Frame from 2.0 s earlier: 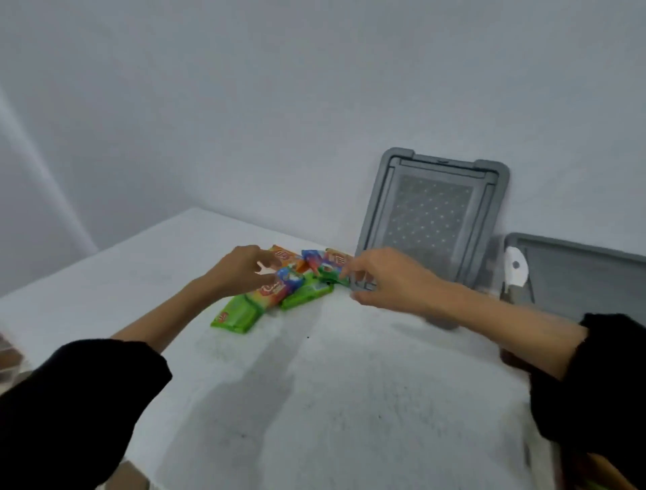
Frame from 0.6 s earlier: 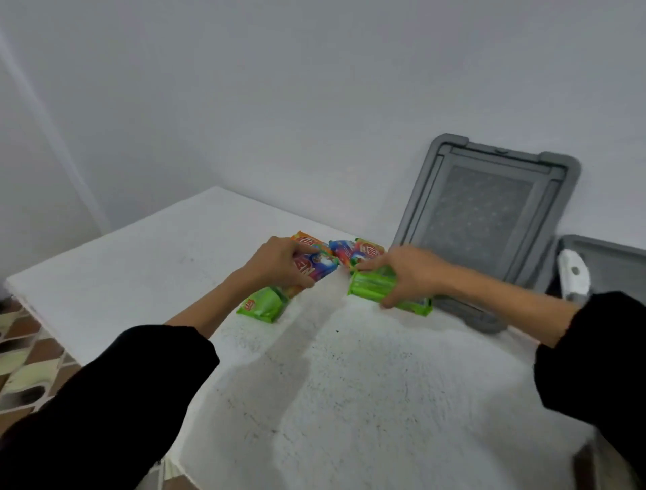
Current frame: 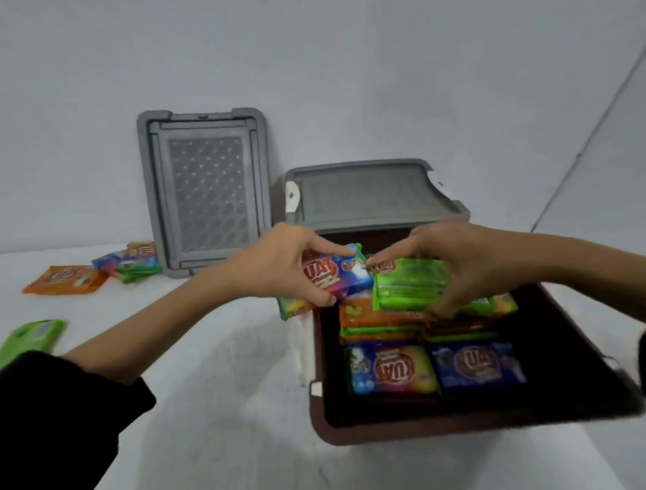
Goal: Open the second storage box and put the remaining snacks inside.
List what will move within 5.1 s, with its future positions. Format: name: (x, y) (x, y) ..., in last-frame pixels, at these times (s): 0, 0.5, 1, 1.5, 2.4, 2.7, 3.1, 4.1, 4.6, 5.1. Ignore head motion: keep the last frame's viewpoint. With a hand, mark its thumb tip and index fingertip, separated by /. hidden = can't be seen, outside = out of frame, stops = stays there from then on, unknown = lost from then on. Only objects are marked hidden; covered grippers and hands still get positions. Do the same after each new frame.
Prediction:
rainbow snack packet: (325, 279) (414, 364) (412, 369) (404, 372) hidden hidden hidden hidden (402, 361) hidden
green snack packet: (424, 285) (484, 363) (475, 360) (483, 358) hidden hidden hidden hidden (490, 360) (490, 360)
green snack packet: (30, 340) hidden hidden hidden (26, 356) (44, 341) (55, 338) (108, 292) (355, 307) (407, 362)
rainbow snack packet: (136, 254) (136, 254) (136, 254) (136, 254) (136, 254) (131, 255) (125, 271) (190, 223) (429, 271) (496, 324)
left hand: (337, 302)/(359, 250) (419, 384)/(450, 336) (409, 378)/(437, 345) (438, 363)/(447, 332) (45, 334)/(28, 311) (63, 344)/(42, 316) (58, 346)/(57, 312) (111, 310)/(127, 263) (357, 342)/(398, 297) (411, 385)/(459, 352)
right hand: (422, 317)/(354, 260) (486, 379)/(433, 322) (472, 377)/(431, 329) (455, 372)/(425, 324) (107, 276)/(96, 260) (118, 283)/(108, 255) (122, 297)/(97, 268) (182, 245)/(144, 200) (435, 310)/(384, 250) (509, 361)/(445, 310)

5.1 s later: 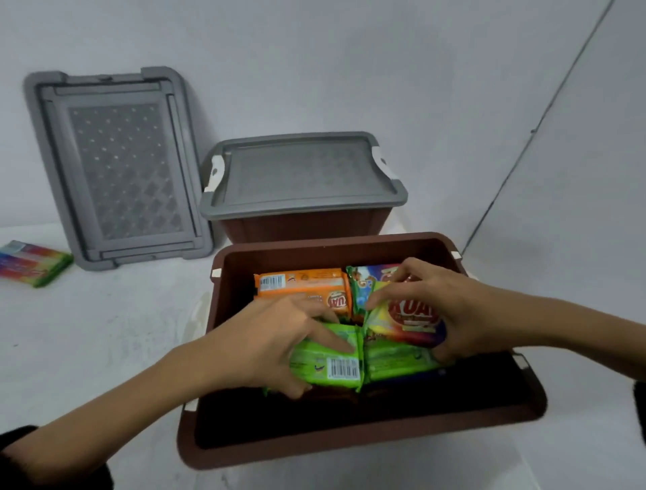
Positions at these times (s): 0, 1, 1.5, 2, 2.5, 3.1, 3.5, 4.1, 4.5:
green snack packet: (321, 358) (307, 361) (305, 366) stops
rainbow snack packet: (409, 317) (397, 348) hidden hidden hidden hidden (364, 353) hidden hidden
orange snack packet: outside outside outside outside outside outside (1, 256) (315, 348) (320, 342)
rainbow snack packet: (32, 263) (32, 263) (32, 263) (13, 266) (35, 264) (10, 235) (181, 200) (409, 325) (401, 334)
left hand: (316, 385)/(370, 348) (331, 348)/(349, 312) (39, 214)/(50, 196) outside outside outside (34, 276)/(49, 210) (323, 385)/(378, 355) (335, 378)/(379, 348)
right hand: (421, 356)/(359, 303) (349, 338)/(320, 314) (82, 221)/(49, 178) outside (20, 275)/outside outside (162, 226)/(118, 161) (412, 365)/(369, 289) (402, 358)/(365, 301)

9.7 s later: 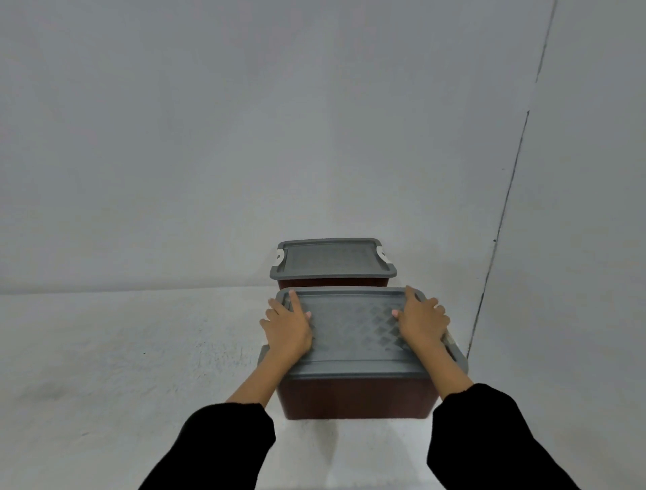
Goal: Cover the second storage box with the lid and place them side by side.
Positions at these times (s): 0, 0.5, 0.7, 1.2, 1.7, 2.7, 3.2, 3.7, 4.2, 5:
gray plastic box lid: (356, 329) (357, 330) (358, 329) (357, 330) (359, 332) (182, 348) (170, 349) (157, 344) (177, 308) (200, 271)
brown storage box: (358, 383) (358, 383) (358, 383) (356, 383) (361, 384) (226, 398) (231, 393) (227, 387) (230, 356) (242, 320)
left hand: (310, 311)/(289, 288) (338, 322)/(301, 292) (334, 322)/(314, 293) (292, 309)/(294, 290) (289, 310)/(294, 299) (107, 330)/(125, 316) (138, 355)/(146, 329) (130, 336)/(142, 346) (155, 301)/(157, 317) (184, 266)/(191, 270)
right hand: (396, 307)/(412, 288) (362, 314)/(385, 295) (363, 314)/(387, 294) (412, 319)/(423, 296) (418, 313)/(422, 296) (225, 346)/(270, 309) (219, 347)/(235, 330) (208, 324)/(214, 350) (227, 294)/(232, 316) (240, 259)/(244, 277)

